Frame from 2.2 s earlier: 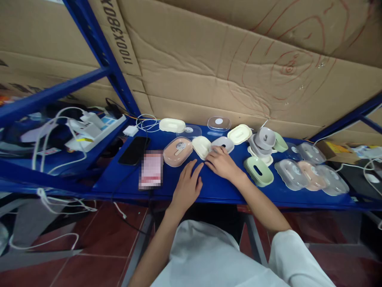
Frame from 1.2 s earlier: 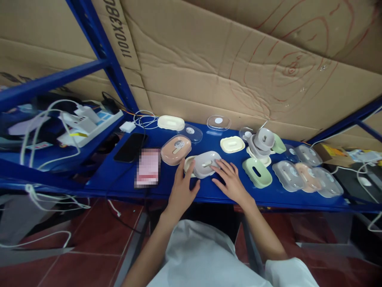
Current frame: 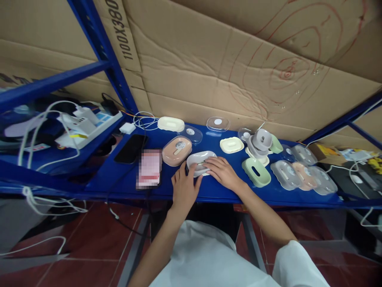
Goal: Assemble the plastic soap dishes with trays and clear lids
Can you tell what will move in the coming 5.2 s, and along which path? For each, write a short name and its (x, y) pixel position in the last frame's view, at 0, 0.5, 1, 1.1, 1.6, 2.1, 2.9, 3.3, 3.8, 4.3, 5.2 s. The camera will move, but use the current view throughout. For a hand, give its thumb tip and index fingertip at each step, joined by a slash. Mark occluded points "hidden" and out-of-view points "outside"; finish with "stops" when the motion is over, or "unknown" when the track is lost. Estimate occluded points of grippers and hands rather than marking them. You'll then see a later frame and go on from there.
lavender slotted soap tray: (201, 163) (203, 169) (206, 171) (208, 170) (209, 174) (210, 144) (207, 138) stops
clear soap dish lid: (192, 135) (192, 135) (209, 150) (211, 158) (208, 172) (210, 143) (207, 138) stops
cream soap dish base: (232, 145) (232, 145) (232, 145) (232, 145) (232, 145) (232, 145) (213, 173) (208, 175) (209, 174) (196, 167) (205, 175)
cream soap dish base: (171, 124) (171, 124) (171, 124) (171, 124) (171, 124) (171, 124) (171, 124) (171, 124) (171, 124) (204, 126) (205, 163)
clear soap dish lid: (218, 124) (218, 124) (218, 124) (218, 124) (218, 124) (218, 124) (218, 124) (224, 131) (226, 141) stops
left hand: (200, 175)/(195, 165) (200, 179)/(198, 169) (197, 180)/(193, 162) (198, 180)/(194, 162) (198, 182)/(197, 167) (198, 179)/(198, 167) (205, 187)/(209, 178) (196, 171)/(198, 164) (206, 188)/(208, 184) (185, 184)/(189, 179) (196, 179)/(199, 174)
right hand: (207, 172)/(202, 165) (203, 146)/(199, 137) (217, 158)/(214, 145) (222, 172)/(218, 158) (213, 190)/(210, 176) (212, 157)/(218, 141) (225, 135)/(224, 122) (228, 133)/(226, 128) (188, 128)/(185, 125) (214, 133)/(212, 134) (220, 178)/(215, 165)

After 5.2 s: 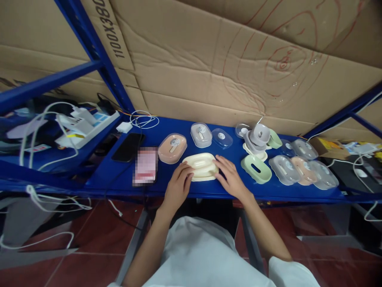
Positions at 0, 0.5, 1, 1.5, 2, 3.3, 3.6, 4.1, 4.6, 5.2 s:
cream soap dish base: (202, 172) (205, 170) (206, 182) (201, 190) hidden hidden hidden hidden hidden hidden
clear soap dish lid: (222, 138) (221, 145) (223, 154) (223, 154) (225, 159) (225, 161) (220, 137) stops
green slotted soap tray: (256, 168) (256, 168) (254, 168) (203, 177) (204, 180) (225, 162) (220, 138) stops
cream soap dish base: (257, 154) (257, 154) (257, 154) (257, 154) (257, 154) (257, 154) (255, 152) (233, 165) (230, 168) (230, 168)
lavender slotted soap tray: (260, 134) (260, 134) (260, 134) (260, 134) (260, 134) (260, 134) (260, 134) (260, 134) (261, 142) (259, 157)
left hand: (191, 176)/(194, 171) (199, 179)/(199, 176) (199, 192)/(201, 185) (201, 193)/(205, 180) (198, 192)/(198, 171) (199, 179)/(199, 164) (197, 179)/(199, 172) (194, 176)/(195, 174) stops
right hand: (215, 175)/(210, 162) (221, 152)/(223, 142) (254, 181)/(254, 173) (211, 195)/(202, 188) (231, 170)/(230, 160) (229, 175)/(229, 161) (242, 153)/(246, 143) (243, 175)/(239, 169) (253, 146)/(256, 142) (236, 133)/(238, 131)

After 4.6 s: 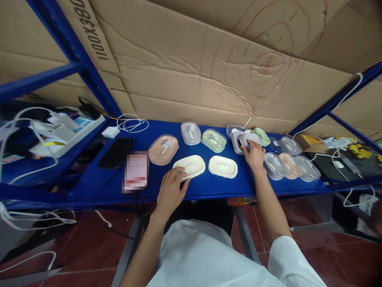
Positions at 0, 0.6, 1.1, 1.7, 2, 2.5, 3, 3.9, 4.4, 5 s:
cream soap dish base: (189, 167) (190, 166) (189, 166) (189, 168) (187, 165) (185, 162) (185, 156) stops
cream soap dish base: (223, 167) (223, 167) (223, 167) (223, 167) (218, 170) (200, 178) (195, 181) hidden hidden hidden
lavender slotted soap tray: (251, 140) (246, 155) stops
lavender slotted soap tray: (237, 143) (242, 139) (242, 139) (234, 140) (233, 143) (235, 142) (211, 170) (204, 175) (202, 173) (201, 176)
clear soap dish lid: (233, 131) (234, 129) (230, 127) (200, 151) stops
clear soap dish lid: hidden hidden hidden (231, 133) (231, 133) (231, 133) (231, 133) (233, 133) (219, 153) (201, 171)
left hand: (188, 178)/(188, 177) (188, 178)/(188, 177) (188, 178)/(188, 176) (188, 179)/(189, 177) (184, 177)/(185, 175) (184, 176)/(185, 173) (195, 189)/(193, 177) (200, 188)/(200, 178) (199, 188)/(198, 173) (199, 188)/(196, 174)
right hand: (244, 145)/(247, 140) (227, 133)/(229, 130) (228, 127)/(227, 130) (222, 141)/(222, 137) (222, 175)/(218, 170) (226, 158)/(227, 148) (223, 183)/(215, 178) (230, 140)/(231, 134) (235, 160)/(235, 153) (212, 186)/(213, 167)

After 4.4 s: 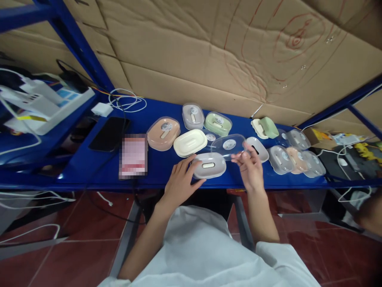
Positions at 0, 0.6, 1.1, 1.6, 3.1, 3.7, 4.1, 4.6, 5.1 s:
cream soap dish base: (190, 143) (190, 143) (190, 143) (198, 159) (199, 176) (199, 176) hidden hidden hidden
lavender slotted soap tray: (257, 148) (257, 148) (257, 148) (260, 150) (197, 163) (197, 165) (196, 162) (204, 146) (208, 139)
lavender slotted soap tray: (208, 165) (208, 168) (209, 168) (237, 139) stops
clear soap dish lid: (210, 140) (210, 140) (210, 140) (210, 140) (204, 141) (202, 150) (196, 160) (205, 145) (209, 137)
clear soap dish lid: (229, 144) (208, 163) (210, 165) (238, 137) stops
peach slotted soap tray: (164, 133) (164, 133) (164, 133) (164, 133) (164, 133) (164, 133) (164, 133) (164, 134) (172, 123)
clear soap dish lid: (165, 131) (165, 131) (165, 131) (165, 131) (165, 131) (165, 131) (165, 131) (165, 131) (174, 120)
left hand: (202, 178)/(202, 163) (202, 179)/(200, 165) (203, 179)/(200, 165) (194, 169)/(194, 166) (190, 174)/(194, 170) (192, 174)/(191, 156) (191, 172)/(190, 160) (180, 156)/(172, 143) (202, 160)/(202, 145)
right hand: (244, 153)/(244, 145) (216, 178)/(218, 158) (217, 180)/(216, 166) (241, 159)/(247, 145) (214, 152)/(206, 141) (212, 155)/(208, 149) (204, 174)/(196, 166) (210, 159)/(203, 147) (255, 135)/(255, 126)

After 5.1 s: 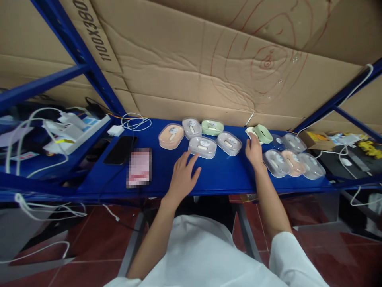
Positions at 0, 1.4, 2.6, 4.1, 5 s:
cream soap dish base: (251, 133) (201, 169) hidden hidden hidden
green slotted soap tray: (263, 134) (251, 131) (201, 168) stops
clear soap dish lid: (278, 142) (278, 142) (255, 138) (199, 167) (199, 167)
clear soap dish lid: (173, 134) (173, 134) (173, 134) (173, 134) (167, 127)
left hand: (198, 167)/(198, 154) (195, 180)/(197, 165) (195, 179)/(198, 175) (195, 180)/(192, 166) unknown
right hand: (248, 141)/(247, 134) (251, 141)/(252, 137) (247, 144)/(254, 136) (207, 180)/(199, 169) (226, 141)/(226, 133)

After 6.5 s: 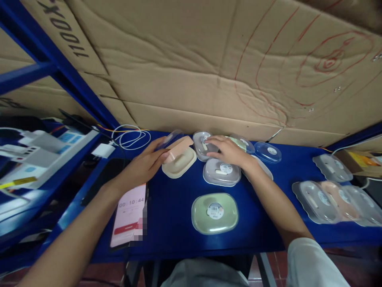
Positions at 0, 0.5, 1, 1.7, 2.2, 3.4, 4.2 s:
lavender slotted soap tray: (204, 146) (206, 146) (208, 146) (211, 147) (210, 147) (214, 149) (214, 149)
clear soap dish lid: (204, 143) (206, 144) (208, 144) (211, 145) (211, 144) (216, 141) (216, 141)
peach slotted soap tray: (178, 147) (181, 150) (180, 150) (182, 151) (182, 153) stops
left hand: (168, 156)/(174, 149) (169, 159)/(175, 145) (170, 159)/(174, 144) (171, 161)/(175, 147) (171, 162)/(177, 148) (171, 162)/(175, 148) (205, 231)/(219, 210)
right hand: (209, 151)/(203, 142) (206, 152)/(207, 138) (199, 159)/(201, 148) (208, 158)/(206, 152) (203, 162)/(208, 154) (243, 144)/(239, 144) (261, 173)/(254, 165)

